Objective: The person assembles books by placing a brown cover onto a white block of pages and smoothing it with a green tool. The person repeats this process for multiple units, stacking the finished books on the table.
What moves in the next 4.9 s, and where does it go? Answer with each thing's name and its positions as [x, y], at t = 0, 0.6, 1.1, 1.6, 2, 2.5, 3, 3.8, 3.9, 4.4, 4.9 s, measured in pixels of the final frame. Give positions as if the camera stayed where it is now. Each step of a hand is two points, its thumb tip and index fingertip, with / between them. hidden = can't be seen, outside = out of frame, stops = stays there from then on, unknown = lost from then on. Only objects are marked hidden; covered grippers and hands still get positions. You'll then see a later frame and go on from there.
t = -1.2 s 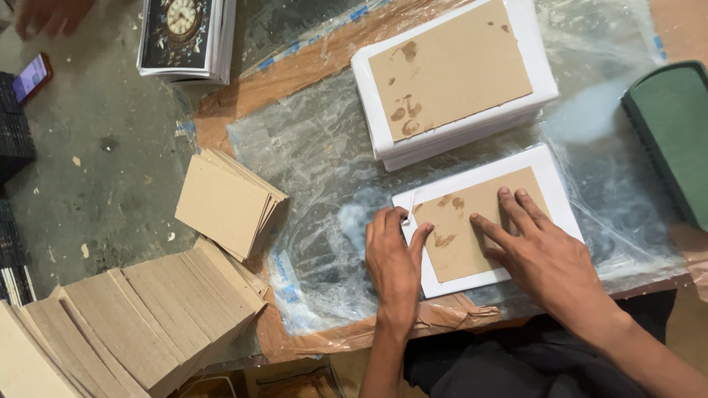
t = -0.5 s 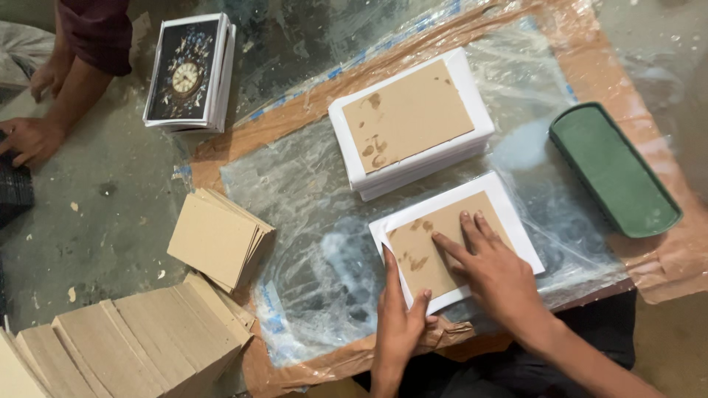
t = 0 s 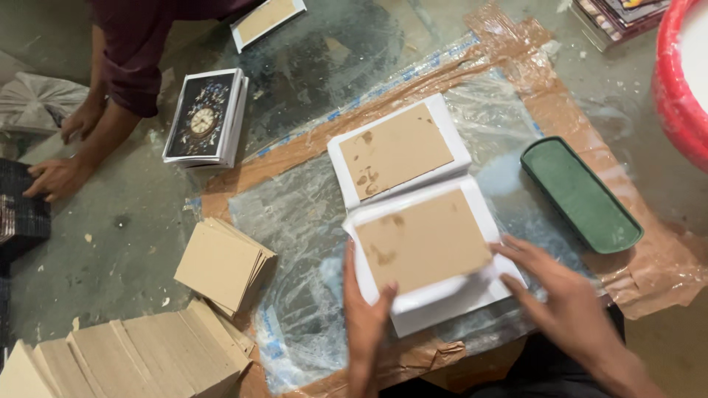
brown cover board on white sheet: [424, 240] [374, 148] [396, 137] stops
thick stack of brown boards: [77, 368] [77, 368] [77, 368] [68, 377] [98, 369] [167, 335] [168, 254] stops
green smoothing brush: [581, 195] [581, 195] hidden hidden hidden hidden hidden [560, 172] [593, 161] [588, 187] [544, 225]
single brown cover board: [22, 376] [22, 376] [22, 376] [24, 385] [52, 382] [128, 348] [130, 253] [145, 255] stops
left hand: [393, 283]/[351, 238] [341, 183]/[291, 154] outside outside/[55, 388] outside outside/[136, 367] [116, 286]/[150, 261] [410, 301]/[371, 240] [414, 309]/[379, 247] [423, 308]/[381, 248] [426, 307]/[408, 262]
right hand: [502, 280]/[496, 243] [547, 276]/[547, 241] [443, 270]/[425, 247] [143, 372]/[164, 338] [173, 326]/[197, 333] [224, 318]/[224, 315] [198, 230]/[199, 233] [551, 199]/[559, 154] [565, 181]/[586, 145] [551, 210]/[572, 168] [511, 246]/[519, 203]

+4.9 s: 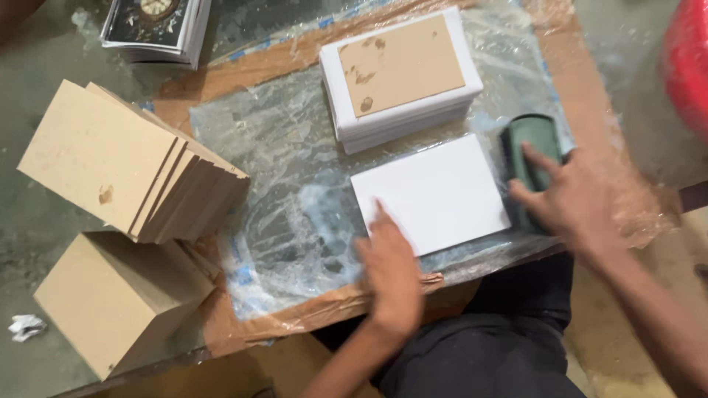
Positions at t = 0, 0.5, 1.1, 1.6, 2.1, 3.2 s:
green smoothing brush: [535, 172] [352, 225] [561, 127] stops
single brown cover board: [97, 156] [97, 156] [97, 156] [116, 169] [348, 129] [440, 196]
left hand: [411, 251]/[397, 205] [528, 276]/[522, 239] [202, 154]/[171, 176] [197, 158]/[163, 188] [321, 252]/[315, 235] [401, 222]/[379, 196]
right hand: [504, 190]/[517, 146] [348, 253]/[342, 202] [525, 190]/[528, 163] [509, 217]/[508, 189] [525, 216]/[510, 188] [474, 209]/[475, 196]

